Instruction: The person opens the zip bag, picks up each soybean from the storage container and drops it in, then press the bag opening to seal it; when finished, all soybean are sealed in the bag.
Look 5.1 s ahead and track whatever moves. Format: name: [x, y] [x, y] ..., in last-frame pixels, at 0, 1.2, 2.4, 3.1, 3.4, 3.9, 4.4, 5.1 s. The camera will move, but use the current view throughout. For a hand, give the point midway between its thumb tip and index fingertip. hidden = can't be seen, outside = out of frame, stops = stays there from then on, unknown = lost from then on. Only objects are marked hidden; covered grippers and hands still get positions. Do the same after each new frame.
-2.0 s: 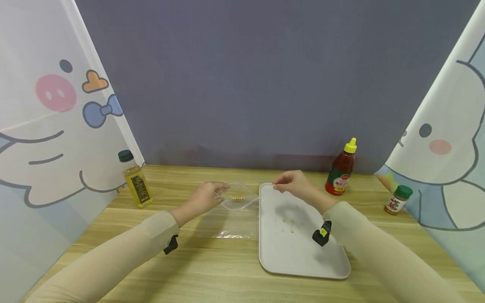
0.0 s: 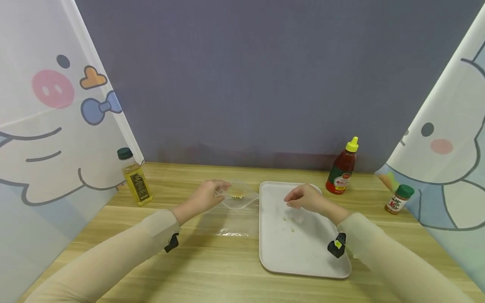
soybean: [293, 221] [293, 221] [292, 221] [278, 200] [259, 193] [244, 196] hidden hidden
soybean: [302, 223] [300, 230] hidden hidden hidden hidden hidden [307, 233]
right hand: [288, 206] [306, 228] [293, 225] [279, 203] [258, 196] [243, 200] [249, 193] [284, 202]

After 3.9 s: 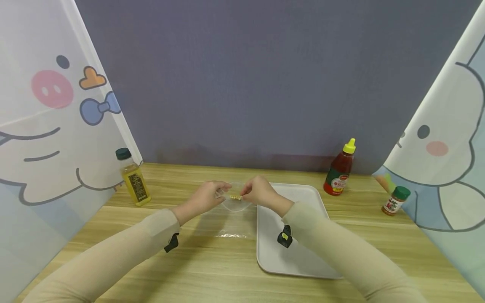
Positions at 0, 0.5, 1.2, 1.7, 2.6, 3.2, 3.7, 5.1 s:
soybean: [282, 220] [282, 220] [282, 220] [282, 220] [282, 221] [269, 199] [242, 194] hidden
right hand: [240, 201] [247, 194] [282, 203] [288, 220] [283, 226] [270, 202] [241, 197] [288, 207]

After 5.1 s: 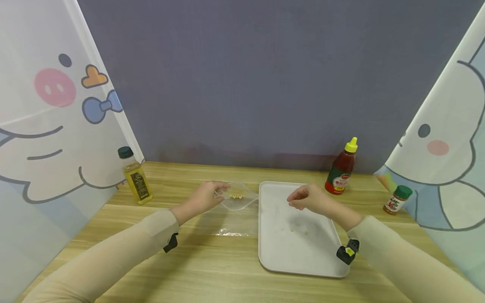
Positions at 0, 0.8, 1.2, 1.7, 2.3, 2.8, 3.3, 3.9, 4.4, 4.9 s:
soybean: [306, 232] [306, 233] [307, 233] [291, 207] [247, 193] [240, 198] hidden hidden hidden hidden
right hand: [290, 206] [309, 242] [311, 239] [291, 211] [246, 197] [240, 202] [257, 197] [287, 208] [298, 229] [294, 236]

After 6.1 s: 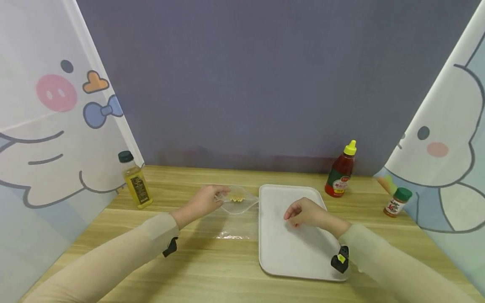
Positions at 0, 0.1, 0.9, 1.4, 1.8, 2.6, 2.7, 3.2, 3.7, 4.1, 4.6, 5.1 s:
soybean: [286, 219] [281, 214] [242, 196] hidden hidden hidden hidden hidden hidden hidden hidden hidden
left hand: [224, 200] [225, 200] [225, 198] [224, 198] [223, 197] [219, 190] [218, 188] [216, 186] [208, 186] [206, 186] [206, 188] [236, 185]
right hand: [288, 225] [282, 219] [241, 200] [246, 195] [259, 188] [251, 195] [252, 194] [254, 189] stops

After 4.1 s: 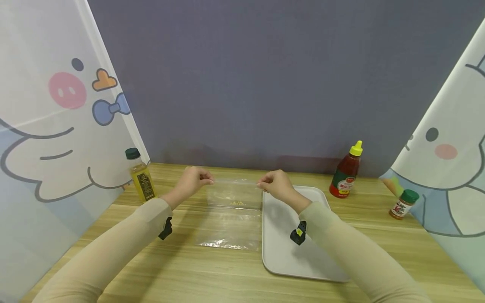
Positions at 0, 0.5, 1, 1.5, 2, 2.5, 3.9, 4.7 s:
clear plastic zip bag: [233, 213] [233, 214] [233, 215] [232, 216] [233, 218] [233, 217] [233, 217] [218, 218]
left hand: [210, 184] [211, 186] [240, 184] [251, 190] [249, 189] [239, 186] [211, 184] [198, 183]
right hand: [257, 188] [257, 189] [255, 189] [253, 190] [255, 191] [256, 190] [257, 190] [241, 187]

